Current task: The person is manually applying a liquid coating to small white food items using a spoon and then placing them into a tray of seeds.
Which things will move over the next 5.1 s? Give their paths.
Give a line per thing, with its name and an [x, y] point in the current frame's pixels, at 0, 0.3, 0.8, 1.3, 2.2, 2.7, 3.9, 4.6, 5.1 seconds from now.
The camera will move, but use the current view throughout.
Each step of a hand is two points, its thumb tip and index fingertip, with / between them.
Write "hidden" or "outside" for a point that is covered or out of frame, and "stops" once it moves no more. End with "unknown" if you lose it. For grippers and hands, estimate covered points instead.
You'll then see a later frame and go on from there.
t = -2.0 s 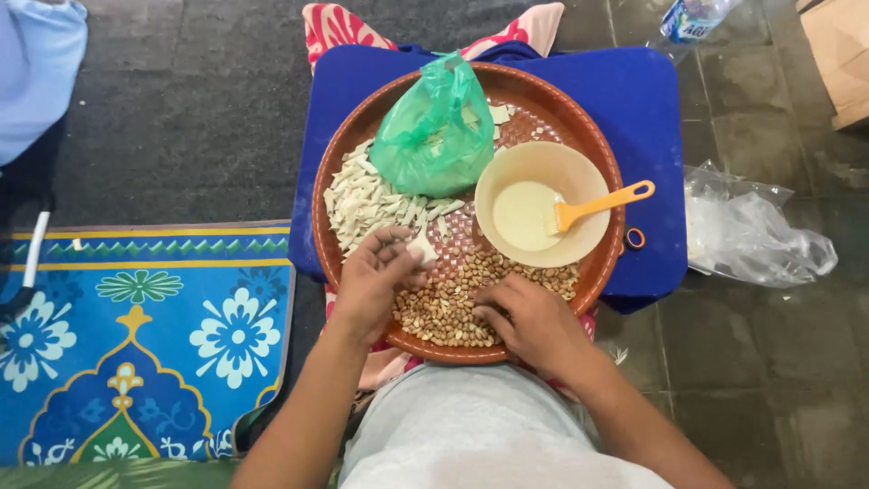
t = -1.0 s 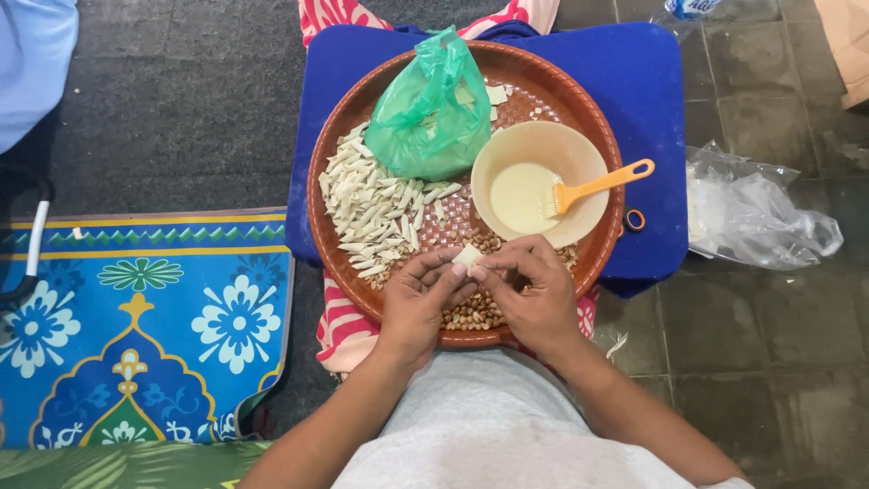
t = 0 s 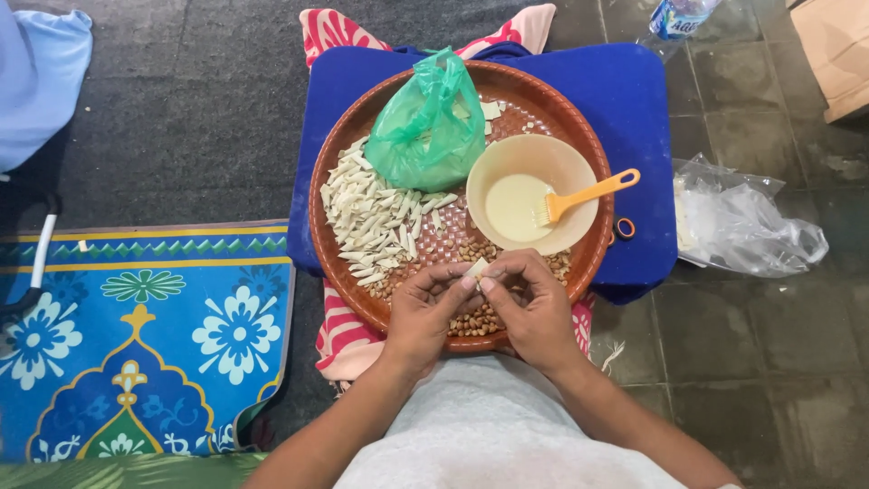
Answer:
orange-handled pastry brush: [584, 196] [584, 196] [584, 196] [582, 198] [583, 208] [594, 211] [605, 212] [585, 217] [579, 221]
small white dough square: [477, 270] [481, 274] [480, 281] [473, 220] [489, 209] [502, 199] [517, 207] [511, 209] [513, 214]
left hand: [472, 281]/[469, 265] [478, 287]/[471, 269] [486, 289]/[481, 272] [480, 226]/[470, 210] [491, 214]/[487, 197] [499, 207]/[500, 186] [517, 215]/[514, 176] [504, 216]/[514, 166] [505, 222]/[522, 159]
right hand: [487, 279]/[489, 272] [489, 283]/[496, 259] [499, 288]/[494, 262] [600, 187]/[618, 170] [609, 204]/[589, 197] [628, 213]/[603, 203] [656, 217]/[620, 206] [612, 214]/[588, 211] [602, 217]/[581, 216]

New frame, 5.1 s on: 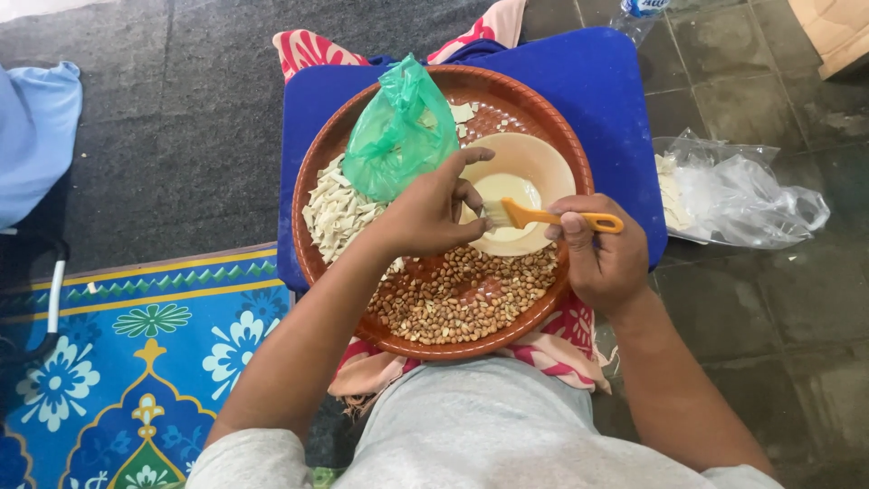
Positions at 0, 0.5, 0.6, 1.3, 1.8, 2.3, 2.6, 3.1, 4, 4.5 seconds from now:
orange-handled pastry brush: [549, 217] [554, 212] [568, 206] [552, 188] [558, 182] stops
small white dough square: [487, 216] [482, 214] [482, 211] [484, 202] [498, 210] [500, 217] [502, 220] [512, 228] [510, 229] [503, 228]
left hand: [480, 225]/[490, 160] [475, 227]/[476, 165] [475, 223]/[474, 167] [482, 210]/[471, 173] [499, 219]/[475, 199] [502, 225]/[476, 202] [502, 230]/[479, 200] [507, 240]/[482, 202] [509, 234]/[474, 202] [498, 235]/[465, 201]
right hand: [571, 211]/[552, 211] [589, 205]/[565, 205] [598, 198]/[574, 197] [574, 177]/[592, 161] [501, 238]/[501, 218] [503, 229]/[508, 221] [508, 230]/[508, 224] [518, 229]/[522, 225] [534, 232]/[515, 226] [519, 229]/[513, 221]

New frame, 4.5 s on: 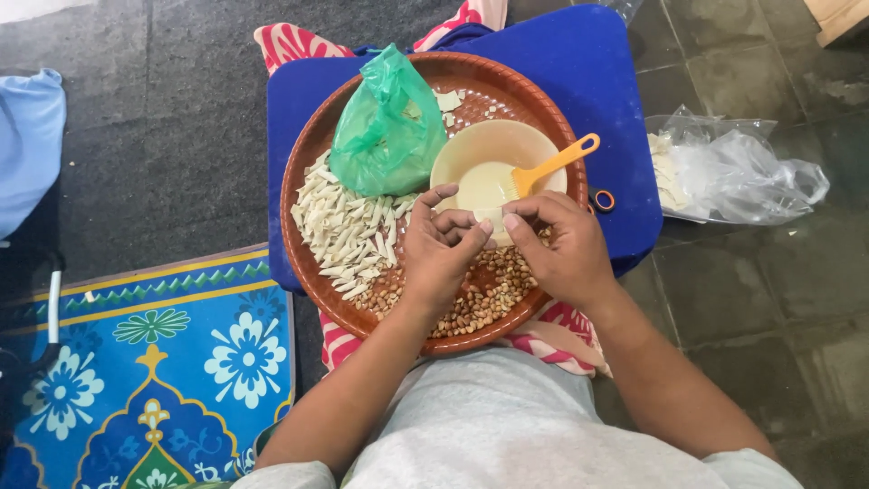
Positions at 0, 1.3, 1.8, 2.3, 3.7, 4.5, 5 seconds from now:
small white dough square: [493, 217] [493, 217] [489, 201] [486, 203] [463, 166] [454, 184] [436, 247]
left hand: [489, 225]/[455, 191] [498, 221]/[455, 183] [488, 206]/[450, 177] [482, 206]/[450, 181] [477, 168]/[423, 139] [456, 186]/[421, 167] [439, 247]/[424, 227]
right hand: [508, 217]/[502, 210] [510, 226]/[493, 216] [505, 228]/[492, 201] [504, 225]/[490, 199] [618, 207]/[646, 178] [599, 215]/[616, 192] [457, 266]/[449, 252]

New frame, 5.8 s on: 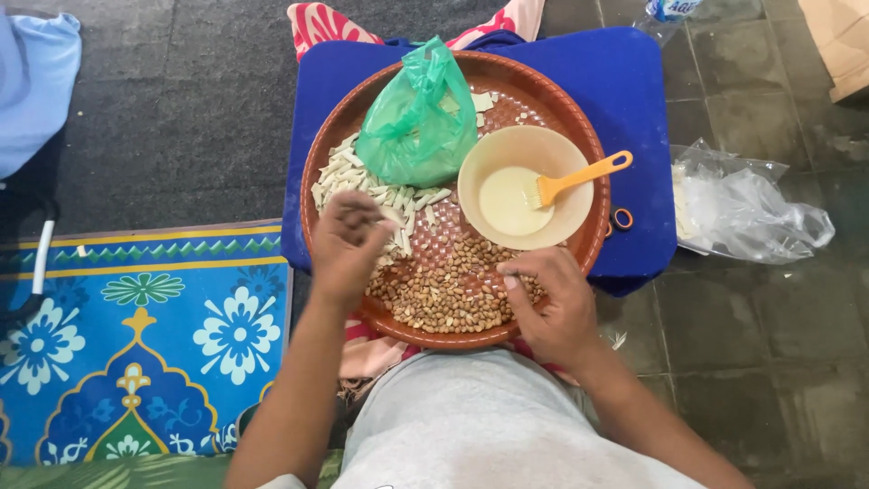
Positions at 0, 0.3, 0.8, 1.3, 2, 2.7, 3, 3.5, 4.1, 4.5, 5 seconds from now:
left hand: [397, 225]/[374, 203] [339, 235]/[310, 210] [357, 239]/[325, 211] [386, 258]/[367, 226] [421, 226]/[416, 214] [405, 229]/[406, 217] [398, 272]/[399, 253] [449, 328]/[449, 314] [492, 338]/[499, 320] [486, 347]/[490, 321] [467, 343]/[475, 317]
right hand: [507, 277]/[500, 269] [483, 297]/[477, 288] [465, 321]/[461, 314] [460, 320]/[458, 306] [464, 322]/[462, 311] [466, 319]/[457, 306] [469, 318]/[462, 306] [495, 307]/[489, 298] [501, 307]/[492, 302] [461, 220]/[444, 213] [450, 128]/[445, 142]

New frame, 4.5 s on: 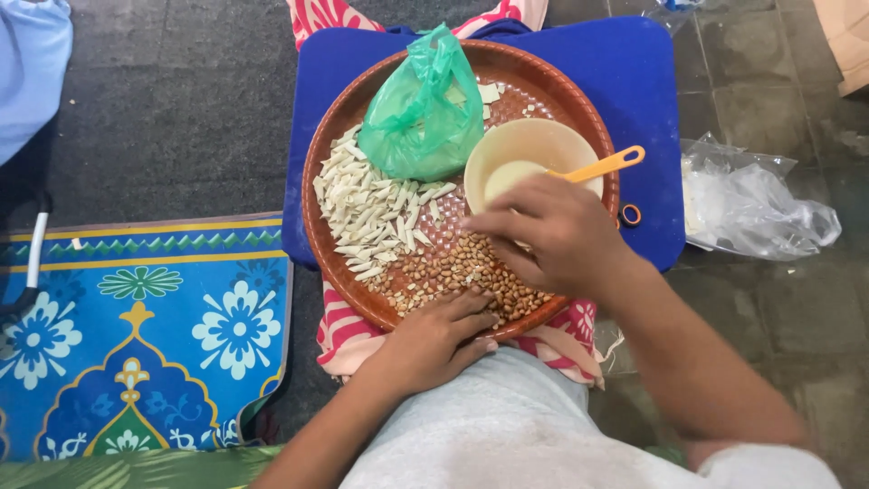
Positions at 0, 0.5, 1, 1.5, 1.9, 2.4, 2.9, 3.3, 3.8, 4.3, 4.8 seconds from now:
small white dough square: hidden hidden hidden hidden hidden [445, 88] [458, 246] [469, 294] [446, 262] [431, 259] [435, 255]
left hand: [495, 346]/[499, 320] [476, 342]/[483, 315] [476, 344]/[482, 321] [477, 340]/[483, 320] [474, 338]/[482, 318] [475, 338]/[484, 316] [455, 301]/[449, 237] [462, 292]/[481, 276] [456, 265]/[457, 247] [438, 259]/[440, 242] [445, 264]/[441, 234]
right hand: [473, 217]/[455, 211] [457, 121]/[451, 136] [461, 136]/[461, 143] [463, 133]/[455, 139] [459, 124]/[457, 135] [456, 70]/[437, 47] [469, 257]/[462, 236] [515, 323]/[518, 333] [515, 333]/[511, 315] [444, 362]/[443, 321] [428, 347]/[421, 306]

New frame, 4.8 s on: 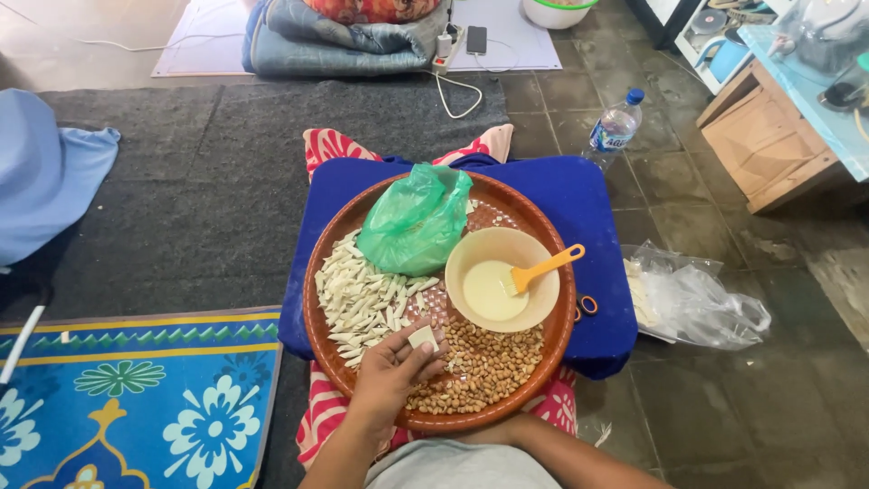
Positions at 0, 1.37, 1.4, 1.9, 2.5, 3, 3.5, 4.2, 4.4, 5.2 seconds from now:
small white dough square: [422, 340] [426, 341] [426, 341] [429, 342] [428, 344] [435, 352] [448, 331] [457, 345] [459, 349] [446, 337]
left hand: [431, 347]/[428, 321] [427, 351]/[429, 345] [428, 351]/[429, 345] [429, 354]/[429, 345] [427, 355]/[427, 345] [433, 358]/[426, 347] [444, 344]/[441, 334] [451, 360]/[445, 338] [451, 362]/[445, 341] [441, 356]/[428, 332]
right hand: [414, 435]/[408, 394] [468, 376]/[466, 370] [468, 375]/[465, 370] [470, 378]/[466, 371] [467, 383]/[472, 372] [461, 389]/[452, 379] [459, 345]/[459, 337] [459, 358]/[465, 337] [458, 355]/[462, 345] [449, 353]/[447, 343]

